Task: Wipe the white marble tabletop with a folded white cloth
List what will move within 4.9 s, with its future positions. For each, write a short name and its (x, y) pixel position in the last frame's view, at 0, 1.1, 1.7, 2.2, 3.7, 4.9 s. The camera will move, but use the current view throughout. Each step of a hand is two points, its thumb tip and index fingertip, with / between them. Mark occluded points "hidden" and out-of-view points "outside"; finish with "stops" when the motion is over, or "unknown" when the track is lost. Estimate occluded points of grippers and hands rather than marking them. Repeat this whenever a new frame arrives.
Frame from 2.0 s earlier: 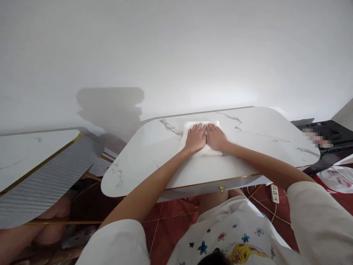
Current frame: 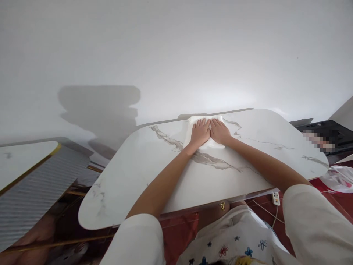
folded white cloth: (206, 132) (209, 168) (216, 150) (211, 130) (217, 123) (221, 167)
left hand: (208, 128)/(210, 120) (211, 165)/(211, 148) (218, 147)/(219, 135) (213, 126)/(215, 119) (219, 121)/(222, 113) (223, 163)/(223, 147)
right hand: (211, 128)/(211, 120) (215, 163)/(212, 149) (221, 147)/(220, 135) (216, 127)/(215, 119) (222, 121)/(222, 114) (227, 163)/(223, 148)

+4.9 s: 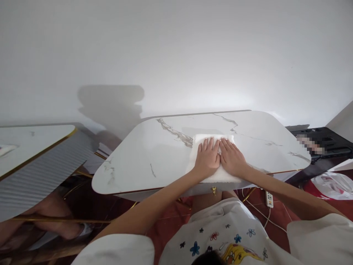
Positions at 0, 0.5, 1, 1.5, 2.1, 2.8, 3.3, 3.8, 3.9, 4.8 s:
folded white cloth: (215, 157) (224, 159) (223, 138) (220, 126) (218, 118) (229, 120) (231, 130) (233, 142) (234, 145) (242, 158)
left hand: (217, 153)/(218, 140) (226, 154)/(226, 141) (225, 134)/(225, 125) (222, 122)/(223, 116) (221, 115)/(222, 110) (231, 117)/(232, 111) (233, 126)/(234, 119) (236, 138)/(236, 129) (237, 142)/(237, 131) (247, 154)/(245, 140)
right hand: (221, 153)/(219, 141) (230, 154)/(227, 142) (228, 134)/(226, 126) (225, 122)/(223, 117) (223, 115)/(221, 110) (232, 118)/(231, 112) (236, 127)/(234, 120) (239, 139)/(236, 130) (239, 142)/(237, 132) (249, 154)/(245, 142)

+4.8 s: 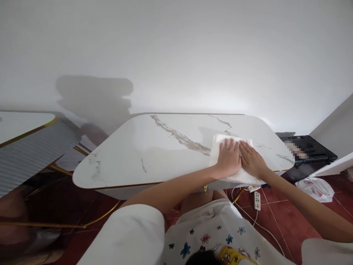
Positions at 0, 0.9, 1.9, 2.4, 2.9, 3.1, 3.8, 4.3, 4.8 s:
folded white cloth: (234, 158) (227, 126) (226, 120) (228, 126) (231, 136) (233, 141) (239, 151) (236, 133) (230, 124)
left hand: (239, 155)/(238, 142) (229, 123)/(229, 118) (229, 118)/(230, 113) (230, 123)/(232, 117) (234, 133)/(235, 126) (236, 138)/(236, 130) (244, 147)/(242, 136) (238, 130)/(237, 123) (233, 120)/(233, 115)
right hand: (241, 155)/(238, 144) (231, 124)/(230, 119) (231, 119)/(231, 114) (232, 124)/(231, 119) (235, 134)/(234, 127) (238, 139)/(236, 131) (245, 147)/(242, 138) (239, 130)/(236, 124) (234, 121)/(232, 116)

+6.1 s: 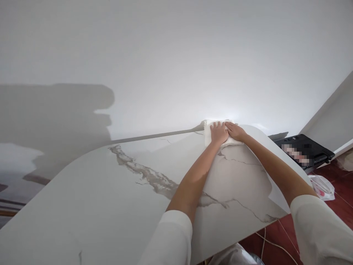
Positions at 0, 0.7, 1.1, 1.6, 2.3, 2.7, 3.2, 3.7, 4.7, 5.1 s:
folded white cloth: (221, 132) (230, 139) (234, 153) (239, 177) (260, 184) (251, 160) (235, 140) (228, 132) (240, 142) (247, 153)
left hand: (226, 129)/(224, 122) (234, 137)/(232, 129) (238, 150)/(236, 140) (245, 174)/(242, 158) (270, 182)/(264, 164) (255, 157)/(252, 145) (240, 137)/(239, 130) (232, 129)/(231, 122) (246, 139)/(244, 131) unknown
right hand: (227, 128)/(223, 124) (234, 136)/(231, 129) (238, 148)/(235, 139) (246, 171)/(240, 157) (268, 179)/(261, 163) (256, 156)/(251, 145) (241, 136)/(237, 129) (233, 129)/(230, 123) (246, 138)/(243, 131) (253, 149)/(248, 140)

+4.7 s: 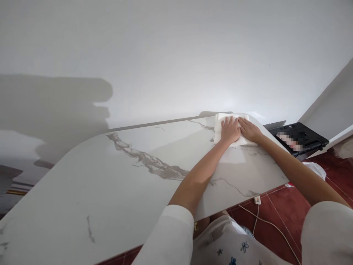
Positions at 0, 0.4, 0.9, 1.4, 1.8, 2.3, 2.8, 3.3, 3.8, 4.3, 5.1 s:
folded white cloth: (233, 130) (239, 140) (244, 158) (255, 168) (255, 155) (241, 133) (232, 122) (229, 119) (241, 121) (252, 131) (271, 163)
right hand: (239, 126)/(236, 119) (244, 136)/(241, 127) (250, 154)/(246, 142) (262, 163)/(255, 149) (262, 150)/(256, 139) (247, 129)/(243, 122) (238, 118)/(233, 113) (235, 114)/(231, 110) (246, 118)/(242, 112) (259, 128)/(255, 121) (280, 162)/(274, 148)

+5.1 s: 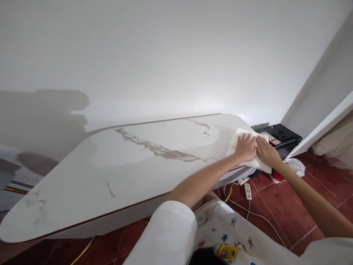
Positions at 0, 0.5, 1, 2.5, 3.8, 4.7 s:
folded white cloth: (250, 149) (211, 168) hidden (72, 199) (117, 199) (134, 195)
left hand: (255, 146)/(255, 137) (215, 160)/(220, 149) unknown
right hand: (256, 148)/(252, 138) (259, 215)/(251, 198) (159, 173)/(146, 152) (96, 182)/(104, 164) (103, 167)/(98, 158) (150, 132)/(147, 134)

